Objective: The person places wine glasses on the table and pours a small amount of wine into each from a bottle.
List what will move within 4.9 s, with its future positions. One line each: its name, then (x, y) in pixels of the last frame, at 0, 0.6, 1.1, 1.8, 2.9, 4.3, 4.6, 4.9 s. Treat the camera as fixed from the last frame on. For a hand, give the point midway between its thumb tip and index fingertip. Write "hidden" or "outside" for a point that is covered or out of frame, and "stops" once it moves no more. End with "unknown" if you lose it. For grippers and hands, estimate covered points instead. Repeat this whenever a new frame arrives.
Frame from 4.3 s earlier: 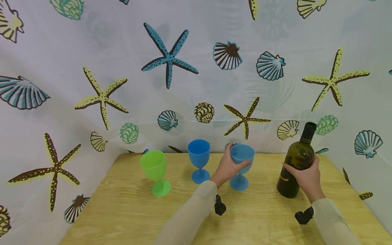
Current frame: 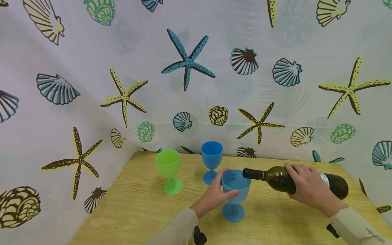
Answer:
dark green wine bottle: (299, 182) (302, 180) (303, 177) (303, 174) (303, 173) (300, 171) stops

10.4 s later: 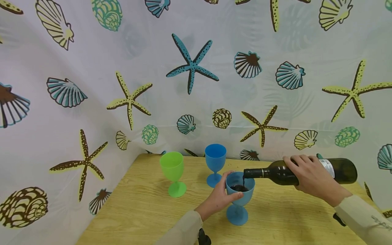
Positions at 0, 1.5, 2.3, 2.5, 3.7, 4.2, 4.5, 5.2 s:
dark green wine bottle: (303, 172) (301, 178) (299, 189) (302, 191) (312, 188) (314, 188) stops
right hand: (269, 168) (268, 171) (267, 179) (270, 180) (288, 171) (291, 172) stops

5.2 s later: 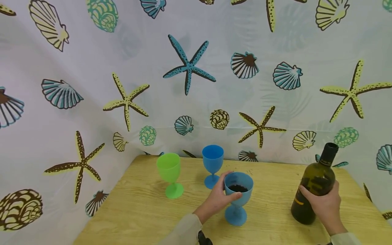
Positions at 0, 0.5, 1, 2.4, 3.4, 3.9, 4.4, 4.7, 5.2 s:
light blue plastic goblet: (238, 196) (246, 187) (254, 177) (263, 170) stops
left hand: (223, 174) (231, 166) (238, 157) (245, 152) (220, 147) (205, 146) (201, 148) unknown

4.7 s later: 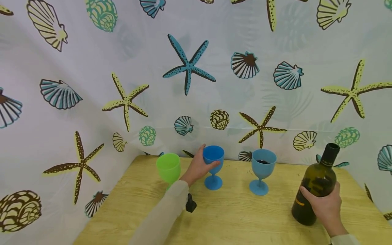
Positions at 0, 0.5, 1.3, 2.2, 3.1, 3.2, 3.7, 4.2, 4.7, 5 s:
bright blue plastic goblet: (214, 167) (216, 170) (223, 180) (235, 192) (237, 194) stops
dark green wine bottle: (315, 189) (315, 189) (315, 189) (314, 189) (309, 192) (309, 192) (307, 191) (307, 195) (305, 191) (305, 188)
right hand: (293, 175) (293, 175) (292, 175) (292, 174) (285, 176) (284, 177) (280, 180) (275, 182) (268, 180) (272, 178)

